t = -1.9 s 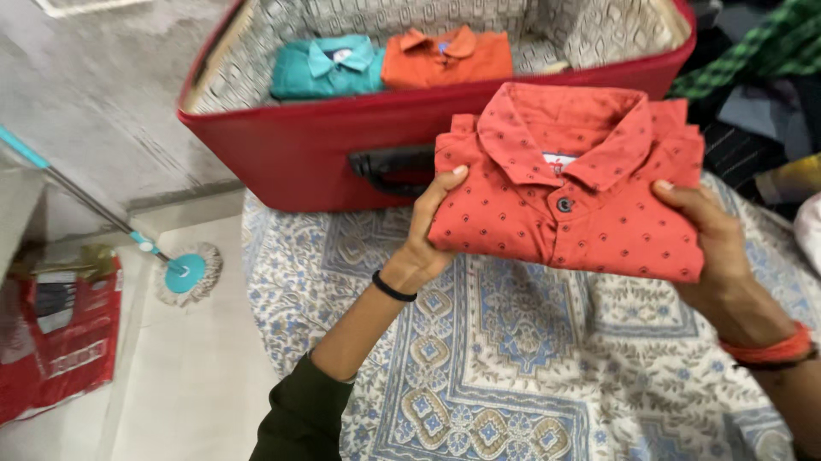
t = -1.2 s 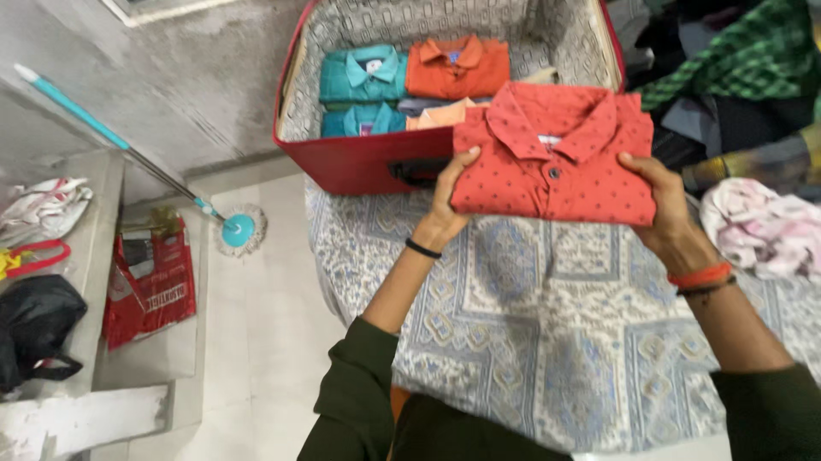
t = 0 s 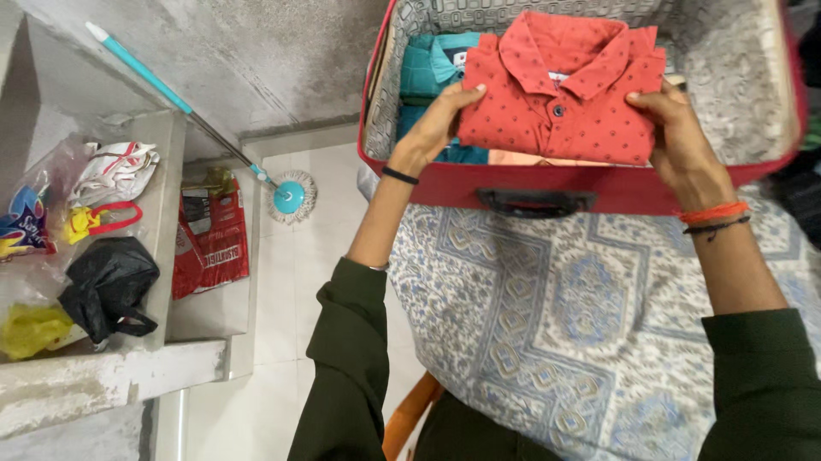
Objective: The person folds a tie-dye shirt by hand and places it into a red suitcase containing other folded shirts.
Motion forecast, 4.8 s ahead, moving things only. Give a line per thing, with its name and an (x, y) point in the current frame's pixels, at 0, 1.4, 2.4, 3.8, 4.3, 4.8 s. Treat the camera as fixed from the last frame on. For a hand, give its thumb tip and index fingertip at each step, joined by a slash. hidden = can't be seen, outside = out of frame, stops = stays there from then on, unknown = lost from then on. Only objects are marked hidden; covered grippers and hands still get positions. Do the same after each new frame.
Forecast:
folded coral-red printed shirt: (561, 97) (461, 145) (640, 113) (627, 93) (624, 93) (645, 84)
left hand: (481, 88)/(496, 84) (417, 126)/(431, 112) (623, 65)/(618, 70) (632, 111)/(624, 82) (627, 113)/(619, 81) (619, 103)/(606, 69)
right hand: (637, 98)/(626, 79) (506, 147)/(502, 147) (646, 140)/(636, 148) (632, 114)/(651, 81) (627, 115)/(642, 80) (629, 123)/(655, 92)

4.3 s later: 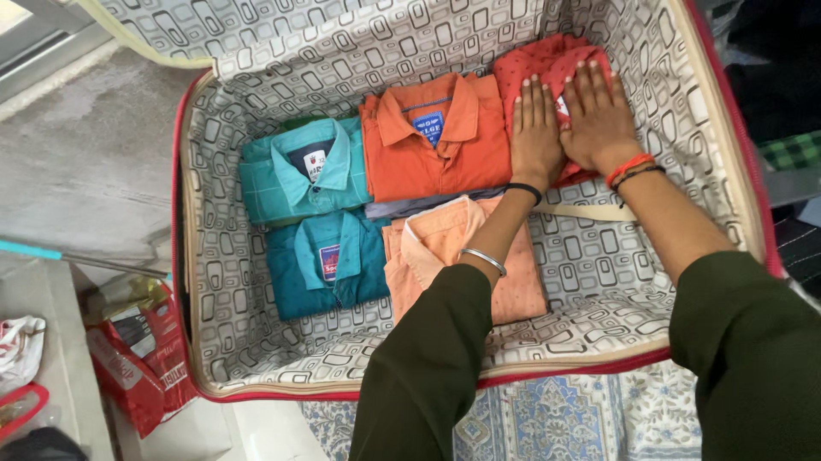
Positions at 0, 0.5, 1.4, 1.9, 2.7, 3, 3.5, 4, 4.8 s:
folded coral-red printed shirt: (554, 96) (578, 78) (578, 78) (578, 78) (578, 78) hidden hidden hidden hidden
pink and white tie-dye shirt: hidden outside outside outside outside outside (703, 310) (699, 328) (697, 351)
left hand: (564, 128)/(542, 88) (549, 128)/(519, 82) outside outside outside (782, 420)/(793, 401) (583, 363)/(588, 341) outside outside
right hand: (565, 128)/(573, 77) (569, 161)/(594, 105) (802, 450)/outside outside outside outside outside outside outside

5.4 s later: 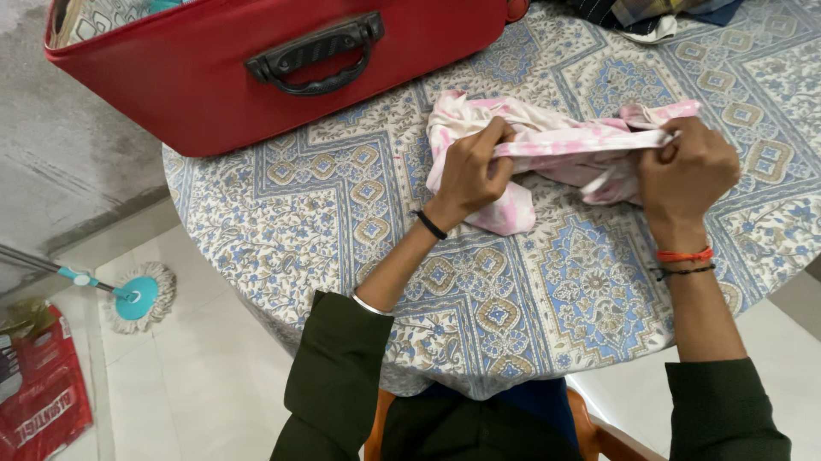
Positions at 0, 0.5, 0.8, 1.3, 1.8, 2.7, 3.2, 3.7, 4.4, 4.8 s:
pink and white tie-dye shirt: (564, 151) (576, 134) (547, 116) (556, 139) (545, 147) (491, 179) (456, 193) (451, 196) (406, 186) (467, 183)
left hand: (502, 155)/(507, 141) (426, 99)/(435, 88) (383, 53)/(383, 58) (386, 156)/(404, 141) (401, 165)/(387, 136) (378, 165)/(357, 165) (324, 221)/(332, 220) (316, 207)/(324, 208) (288, 231)/(288, 223) (385, 197)/(378, 175)
right hand: (671, 145)/(667, 139) (702, 96)/(689, 89) (696, 88)/(695, 96) (690, 138)/(692, 137) (541, 378)/(541, 377) (559, 303)/(565, 286) (518, 260)/(515, 255) (488, 93)/(490, 86) (415, 63)/(417, 65) (528, 122)/(527, 103)

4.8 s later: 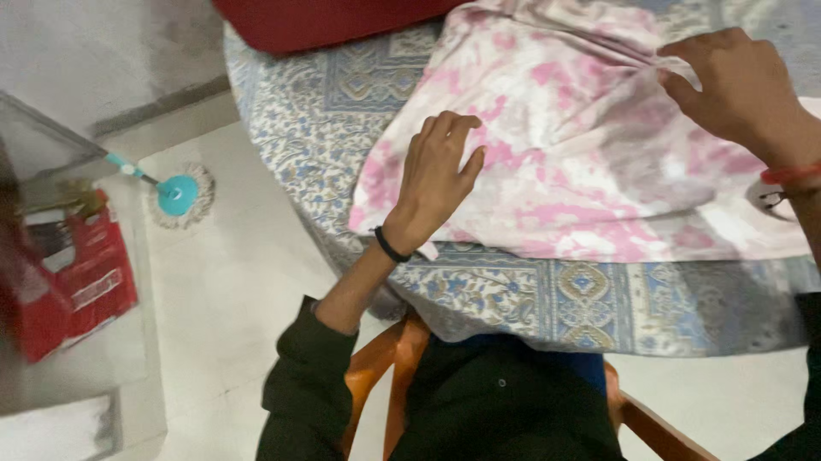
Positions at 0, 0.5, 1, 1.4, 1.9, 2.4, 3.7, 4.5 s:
pink and white tie-dye shirt: (571, 147) (583, 146) (618, 166) (626, 162) (621, 165) (641, 166) (649, 145) (691, 132)
left hand: (479, 152)/(475, 124) (676, 238)/(703, 233) (687, 72)/(739, 54) (663, 76)/(664, 71) (674, 33)/(676, 20) (706, 63)/(712, 38) outside (717, 264)/(728, 241)
right hand: (668, 81)/(671, 56) outside outside outside outside outside outside outside

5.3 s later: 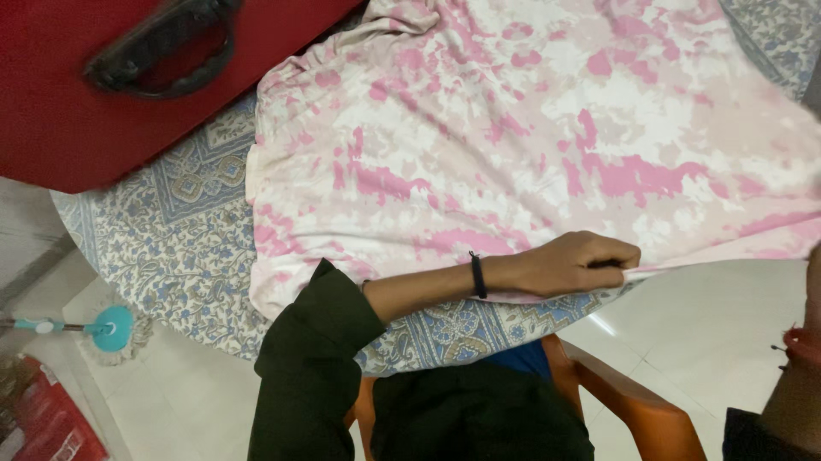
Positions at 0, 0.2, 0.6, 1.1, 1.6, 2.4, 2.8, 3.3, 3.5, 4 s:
pink and white tie-dye shirt: (513, 141) (502, 148) (446, 178) (365, 204) (377, 225) (367, 235) (386, 229) (415, 221) (458, 200) (465, 201)
left hand: (623, 277)/(610, 276) (609, 272)/(610, 267) (328, 223)/(321, 215) (271, 306)/(262, 289) (283, 314)/(298, 333) (274, 376)/(276, 395) (294, 365)/(294, 355) (303, 359)/(267, 349) (429, 340)/(418, 320) (461, 330)/(457, 314)
right hand: (777, 193)/(778, 180) (777, 204)/(773, 187) (470, 273)/(457, 257) (365, 284)/(366, 273) (350, 355)/(345, 323) (351, 391)/(337, 379) (394, 361)/(383, 340) (472, 327)/(464, 316) (561, 306)/(558, 298) (675, 294)/(679, 292)

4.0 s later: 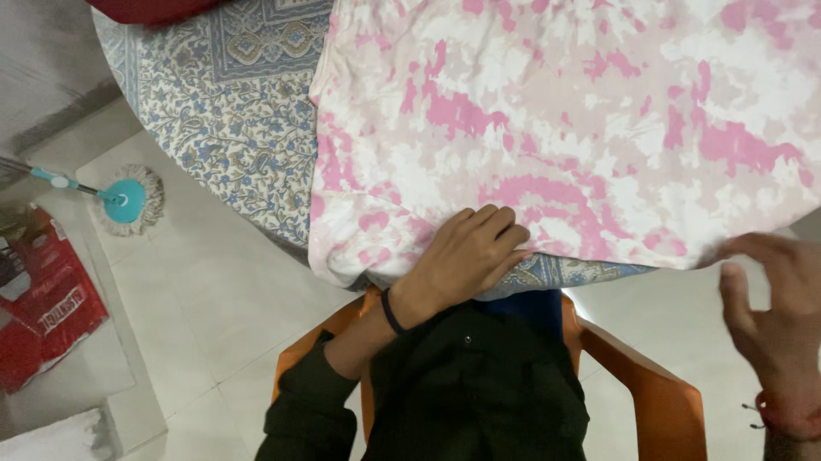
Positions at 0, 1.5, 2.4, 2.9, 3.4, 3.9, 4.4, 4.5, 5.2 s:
pink and white tie-dye shirt: (564, 115) (586, 99) (556, 97) (569, 97) (572, 125) (561, 121) (585, 80) (579, 78) (577, 50)
left hand: (521, 254)/(521, 237) outside (793, 162)/(820, 110) (688, 264)/(755, 199) (495, 258)/(509, 215) (438, 252)/(446, 230) (425, 161)/(447, 143) (429, 130)/(449, 114) (626, 140)/(658, 104)
right hand: (738, 262)/(742, 262) outside outside/(794, 154) outside/(813, 229) (693, 268)/(689, 250) (730, 265)/(719, 252) unknown

